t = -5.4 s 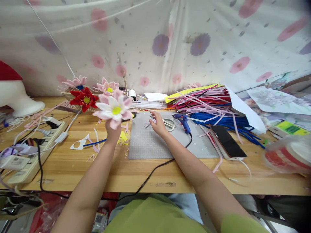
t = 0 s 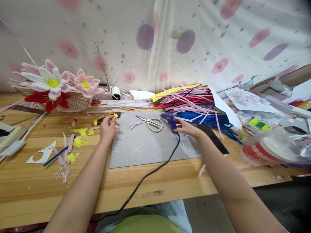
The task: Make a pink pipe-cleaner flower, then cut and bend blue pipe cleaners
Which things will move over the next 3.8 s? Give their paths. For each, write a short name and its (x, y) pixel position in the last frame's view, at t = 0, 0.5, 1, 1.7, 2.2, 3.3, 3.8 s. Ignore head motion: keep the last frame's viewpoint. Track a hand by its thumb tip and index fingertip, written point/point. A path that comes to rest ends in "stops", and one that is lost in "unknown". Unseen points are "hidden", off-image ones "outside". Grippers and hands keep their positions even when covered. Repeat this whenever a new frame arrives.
short pink pipe-cleaner scraps: (136, 124) (136, 124) (136, 124) (136, 124) hidden (138, 127) (127, 128)
small bunch of blue pipe cleaners: hidden hidden hidden (184, 98) (112, 112) (143, 114) (148, 119)
left hand: (115, 117)/(116, 117) (111, 118)/(115, 120) (110, 119)/(109, 118) (111, 121)/(110, 119) unknown
right hand: (172, 130)/(171, 123) (171, 126)/(171, 122) (190, 118)/(188, 116) (182, 100)/(181, 97) (111, 140)/(109, 142) (152, 123)/(151, 121) (156, 126)/(157, 123)

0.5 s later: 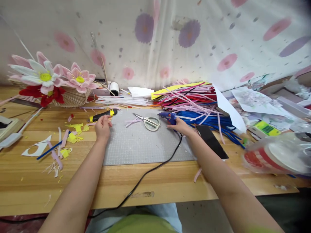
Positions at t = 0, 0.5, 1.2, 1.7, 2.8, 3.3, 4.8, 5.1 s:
short pink pipe-cleaner scraps: (132, 122) (132, 122) (132, 122) hidden (133, 124) (122, 125) (82, 133) (82, 133)
small bunch of blue pipe cleaners: hidden hidden (184, 97) (102, 109) (139, 112) (145, 117) (149, 122) (147, 122)
right hand: (168, 126)/(169, 122) (189, 118)/(187, 116) (181, 99)/(180, 96) (100, 138)/(98, 140) (148, 122)/(148, 120) (152, 125)/(154, 122) (149, 125)/(152, 119) (149, 126)/(149, 119)

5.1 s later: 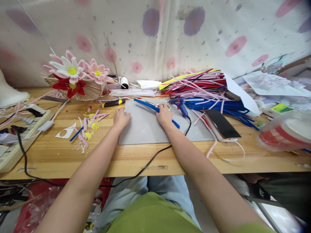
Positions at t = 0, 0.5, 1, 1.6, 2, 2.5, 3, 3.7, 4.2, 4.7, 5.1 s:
blue hot glue gun: (180, 104) (180, 104) (180, 104) (180, 104) (179, 102) (180, 99) (146, 105) (118, 99) (88, 106) (63, 113) (67, 114)
grey cutting mat: (165, 123) (164, 122) (157, 123) stops
small bunch of blue pipe cleaners: (156, 109) (156, 110) (159, 108) (150, 115) (131, 116) stops
left hand: (128, 113)/(124, 108) (127, 112)/(123, 112) (120, 113)/(116, 111) (139, 118)/(134, 113) (133, 119)/(136, 114) (130, 115)/(132, 115) (134, 112)/(134, 112) (126, 107)/(123, 107) unknown
right hand: (158, 112)/(158, 107) (160, 111)/(159, 108) (163, 109)/(162, 107) (149, 116)/(152, 110) (176, 110)/(181, 112) (175, 105)/(179, 105) (140, 113)/(145, 107) (134, 123)/(141, 111) (142, 120)/(142, 113) stops

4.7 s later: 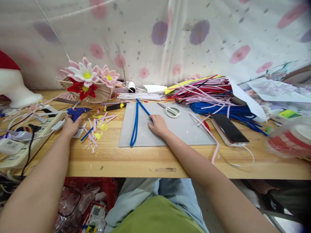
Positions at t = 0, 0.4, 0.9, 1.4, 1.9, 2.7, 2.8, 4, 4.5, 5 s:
small bunch of blue pipe cleaners: (140, 118) (141, 118) (143, 118) (150, 115) (149, 118) (134, 117) (135, 115) (159, 108) stops
single blue pipe cleaner: hidden hidden hidden hidden hidden hidden hidden (151, 116) (151, 120) (156, 110)
left hand: (85, 115)/(75, 118) (84, 122)/(71, 121) (137, 124)/(135, 122) (142, 115)/(142, 116) (148, 115)/(150, 116) (132, 111)/(135, 112) (134, 112)/(137, 112) (144, 121)/(144, 119) (145, 119)/(146, 119) (153, 122)/(154, 124)
right hand: (149, 123)/(148, 118) (150, 122)/(149, 118) (159, 122)/(156, 116) (157, 115)/(157, 112) (148, 116)/(151, 116) (149, 124)/(148, 127) (150, 120)/(149, 123) (160, 117)/(160, 118) (158, 121)/(156, 122) (163, 106)/(164, 109)

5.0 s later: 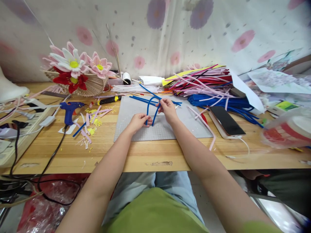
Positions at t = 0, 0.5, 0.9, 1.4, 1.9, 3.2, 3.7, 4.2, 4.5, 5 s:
single blue pipe cleaner: (153, 104) (152, 105) (150, 108) (150, 109) (153, 109) (146, 115) (146, 105) (143, 102) (144, 100) (138, 107)
left hand: (149, 116)/(151, 118) (151, 117)/(151, 119) (154, 122)/(152, 124) (153, 120)/(154, 120) (154, 121)/(154, 120) (145, 128)/(143, 125) (147, 118)/(147, 116) (144, 115)/(144, 112) (146, 112)/(145, 110) (140, 108)/(142, 107)
right hand: (160, 99)/(161, 102) (156, 99)/(159, 102) (154, 103)/(155, 104) (148, 112)/(145, 109) (148, 114)/(145, 109) unknown

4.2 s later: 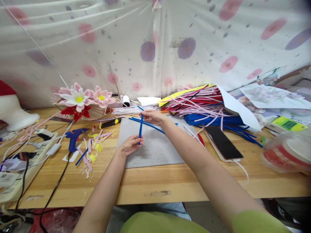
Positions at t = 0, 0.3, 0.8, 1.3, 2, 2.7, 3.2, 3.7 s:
white-handled scissors: hidden hidden hidden (165, 126) (169, 127) (149, 137) stops
single blue pipe cleaner: (141, 127) (142, 125) (137, 132) (131, 139) (131, 136) (131, 133) (129, 132) (132, 135)
left hand: (142, 140)/(142, 137) (144, 137)/(144, 135) (139, 134)/(141, 132) (133, 140)/(130, 138) (132, 136)/(132, 135) (133, 135)/(130, 135) (129, 136)/(129, 134) (134, 137)/(133, 137)
right hand: (141, 114)/(140, 114) (141, 112)/(141, 112) (138, 117)/(138, 118) (167, 129)/(168, 126) (170, 122)/(169, 126) (151, 127)/(148, 140) (150, 128)/(146, 140) (147, 129)/(145, 137)

